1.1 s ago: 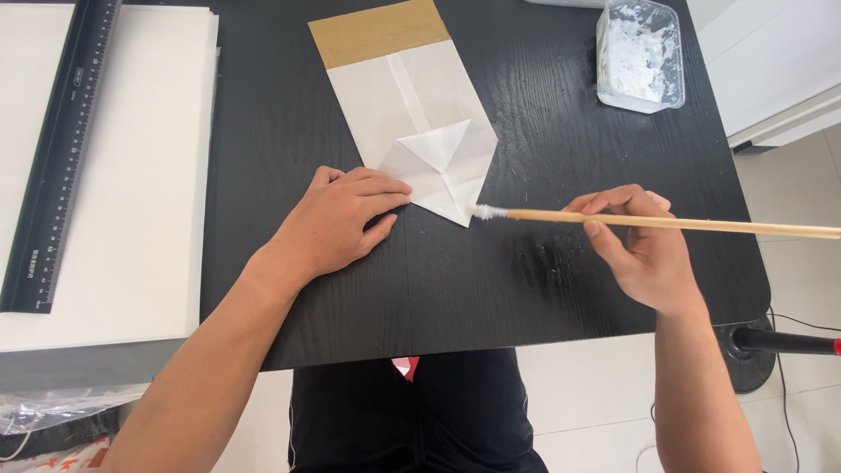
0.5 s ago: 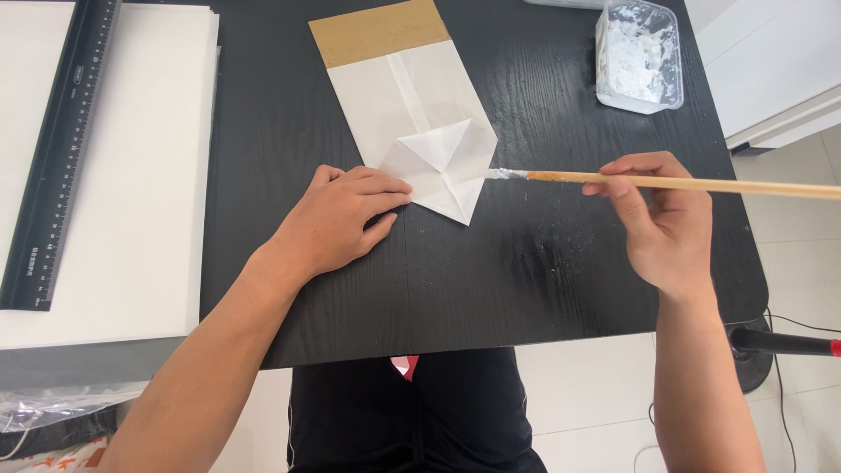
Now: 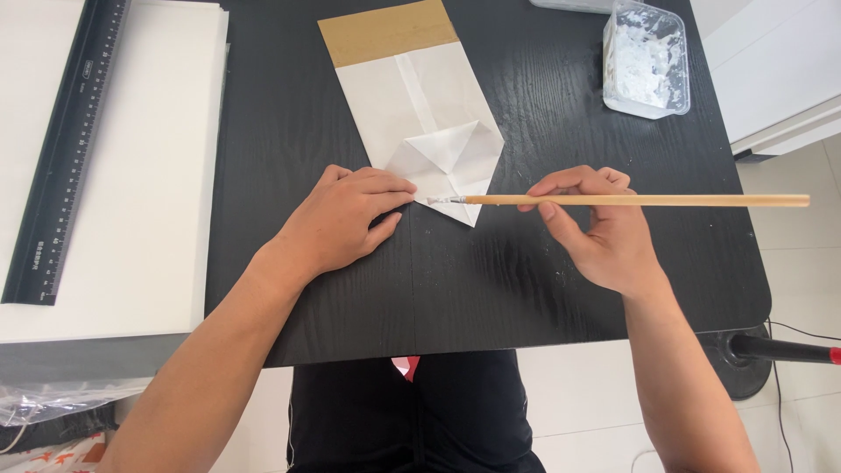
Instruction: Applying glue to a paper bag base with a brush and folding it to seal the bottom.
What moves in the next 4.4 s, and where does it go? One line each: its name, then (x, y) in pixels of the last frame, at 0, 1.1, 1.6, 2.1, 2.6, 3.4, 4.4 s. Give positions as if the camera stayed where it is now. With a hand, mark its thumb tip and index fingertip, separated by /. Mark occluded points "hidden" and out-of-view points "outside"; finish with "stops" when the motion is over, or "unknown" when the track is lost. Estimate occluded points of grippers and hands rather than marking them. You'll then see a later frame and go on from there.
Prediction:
long wooden glue brush: (620, 200) (615, 211) (640, 217) (626, 228) (617, 204) (659, 232) (631, 259)
right hand: (543, 199)/(531, 194) (538, 210)/(524, 201) (555, 216)/(542, 205) (542, 225)/(531, 220) (539, 205)/(525, 199) (574, 226)/(560, 219) (531, 231)/(531, 232)

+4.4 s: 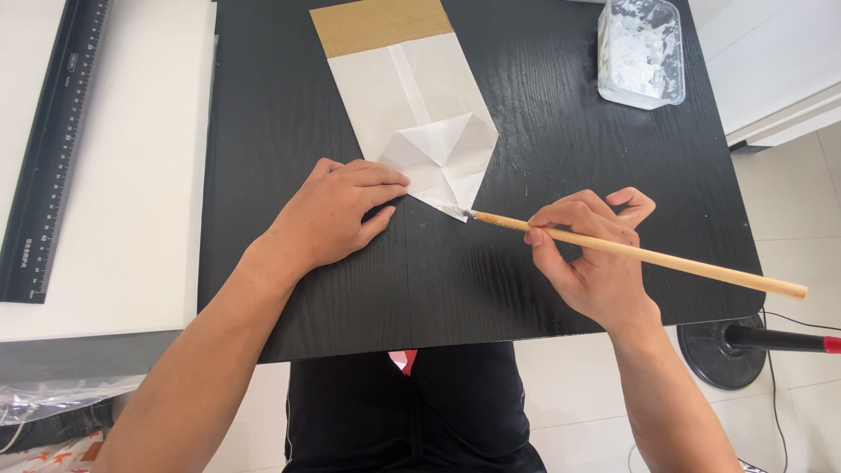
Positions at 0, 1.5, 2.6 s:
long wooden glue brush: (626, 250) (612, 196) (766, 62)
right hand: (525, 223)/(525, 224) (541, 184)/(534, 185) (727, 61)/(733, 67)

